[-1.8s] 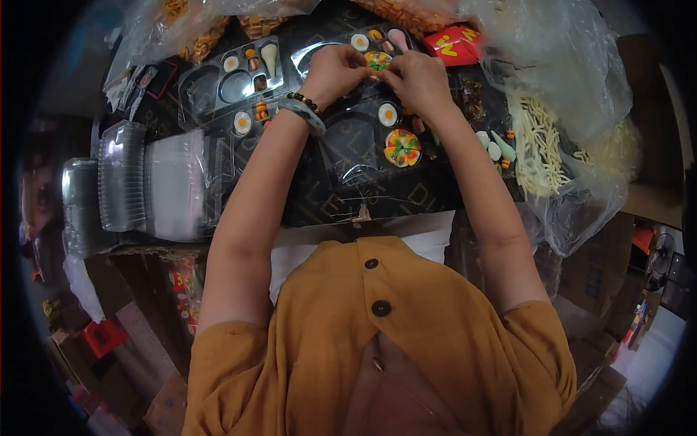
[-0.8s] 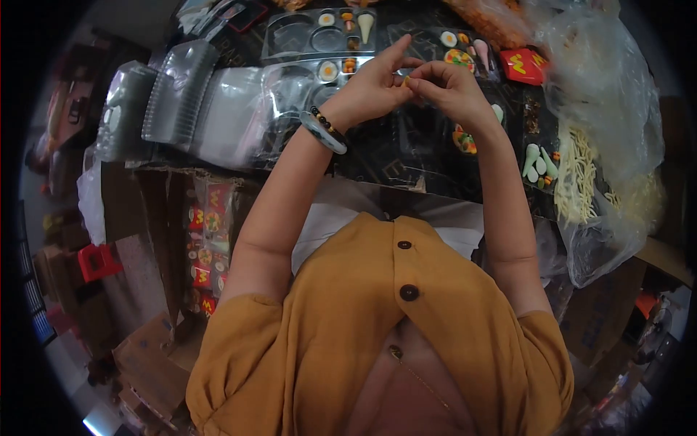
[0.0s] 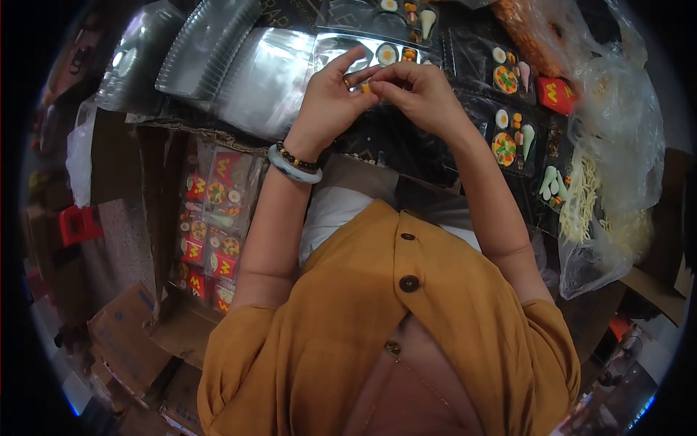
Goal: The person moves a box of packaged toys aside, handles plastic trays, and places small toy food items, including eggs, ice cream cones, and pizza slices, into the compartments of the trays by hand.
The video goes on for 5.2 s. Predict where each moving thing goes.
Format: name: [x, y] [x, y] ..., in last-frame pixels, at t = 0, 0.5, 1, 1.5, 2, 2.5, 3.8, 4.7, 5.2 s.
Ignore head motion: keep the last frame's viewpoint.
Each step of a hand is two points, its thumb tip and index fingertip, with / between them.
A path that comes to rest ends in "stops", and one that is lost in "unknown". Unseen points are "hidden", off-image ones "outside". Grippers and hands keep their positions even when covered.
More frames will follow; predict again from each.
toy pizza slice: [389, 78] [394, 82] [396, 81] [398, 83] stops
toy pizza slice: [367, 88] [386, 78] [390, 79] stops
handful of toy pizza slices: hidden hidden hidden hidden hidden hidden hidden [376, 47] [381, 86]
left hand: [378, 92]/[366, 53] [376, 86]/[376, 76] [380, 84]/[381, 73] [386, 92]/[389, 75] [388, 95]/[392, 71] outside outside [381, 25]/[381, 20] [386, 68]/[394, 64]
right hand: [378, 85]/[375, 80] [408, 83]/[406, 77] [407, 84]/[411, 85] [411, 86]/[411, 83] [414, 91]/[412, 82] [459, 116]/[461, 102] [484, 108]/[482, 95] [427, 42]/[418, 35] [410, 51]/[404, 51]

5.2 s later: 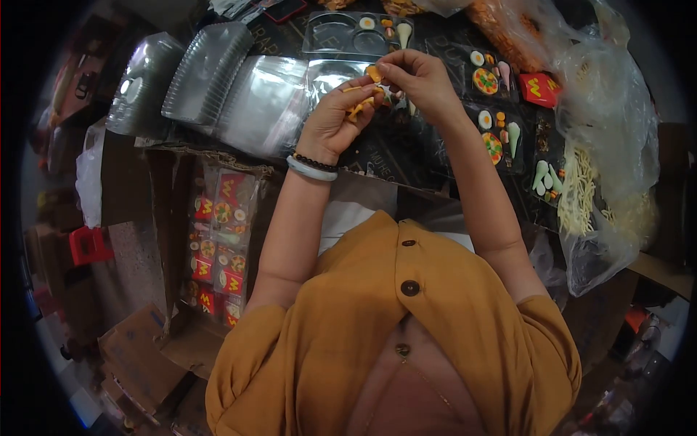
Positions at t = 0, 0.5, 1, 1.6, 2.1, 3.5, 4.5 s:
handful of toy pizza slices: [360, 101] [353, 103] [356, 104] [353, 95] hidden [328, 88] [350, 113]
toy pizza slice: [374, 74] [386, 110] hidden hidden hidden hidden hidden
left hand: [363, 84]/[371, 79] [364, 103]/[363, 86] [370, 106]/[366, 85] [363, 98]/[358, 92] [362, 91]/[349, 93] [353, 85]/[349, 82] [354, 77]/[373, 83]
right hand: [382, 66]/[378, 67] [393, 117]/[394, 116] [381, 107]/[380, 104] [385, 102]/[383, 95] [376, 103]/[377, 99] [378, 96]/[375, 89] [368, 92]/[367, 83]

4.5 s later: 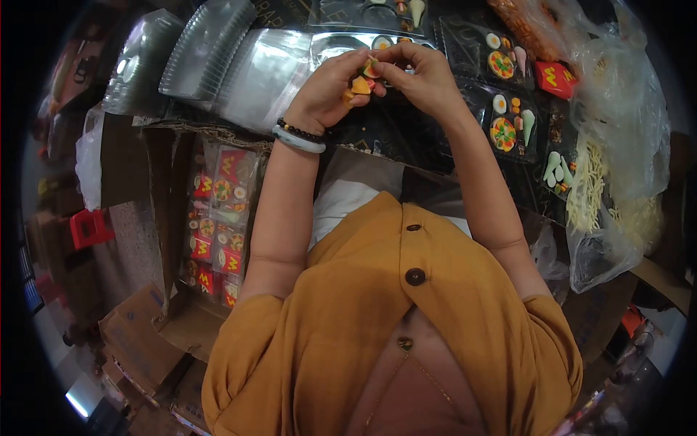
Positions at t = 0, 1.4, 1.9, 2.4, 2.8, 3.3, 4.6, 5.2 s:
handful of toy pizza slices: [358, 87] [355, 64] [351, 43] [364, 25] outside outside hidden hidden
toy pizza slice: [371, 69] [382, 87] [382, 87] [382, 87] hidden hidden hidden hidden
toy pizza slice: hidden hidden hidden [392, 10] [376, 11] [376, 11] [389, 5] [392, 9]
left hand: [364, 50]/[383, 57] [377, 76]/[361, 72] [343, 17]/[355, 20] [363, 4]/[370, 12] outside [357, 1]/outside [371, 15]/[368, 11] [373, 18]/[374, 12]
right hand: [378, 67]/[377, 58] [399, 103]/[399, 88] [388, 63]/[390, 44] [399, 5]/[393, 9] [384, 5]/[384, 5] [384, 10]/[387, 6] [396, 6]/outside [399, 7]/[395, 1]

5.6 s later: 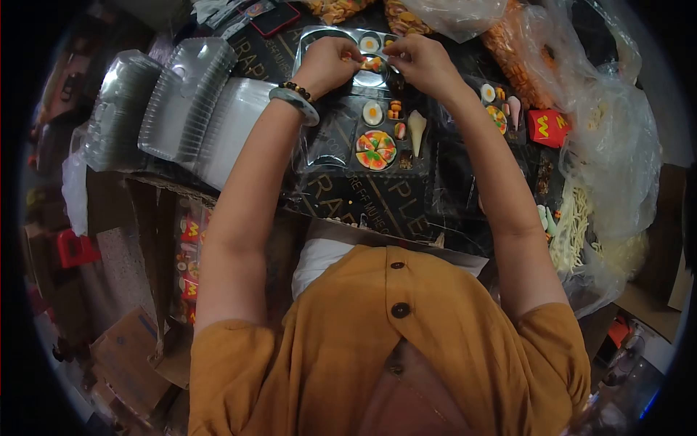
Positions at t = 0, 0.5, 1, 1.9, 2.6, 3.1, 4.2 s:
toy pizza slice: hidden hidden hidden hidden [367, 50] [372, 62] [376, 72]
left hand: [360, 66]/[358, 59] [361, 69]/[355, 62] [364, 66]/[352, 61] [363, 67]/[366, 46] [357, 60]/[357, 54] [336, 58]/[338, 52] [347, 57]/[346, 47]
right hand: [392, 58]/[387, 49] [385, 67]/[385, 59] [383, 64]/[381, 59] [366, 57]/[364, 45] [372, 45]/[370, 45] [377, 58]/[377, 55] [370, 51]/[367, 45]

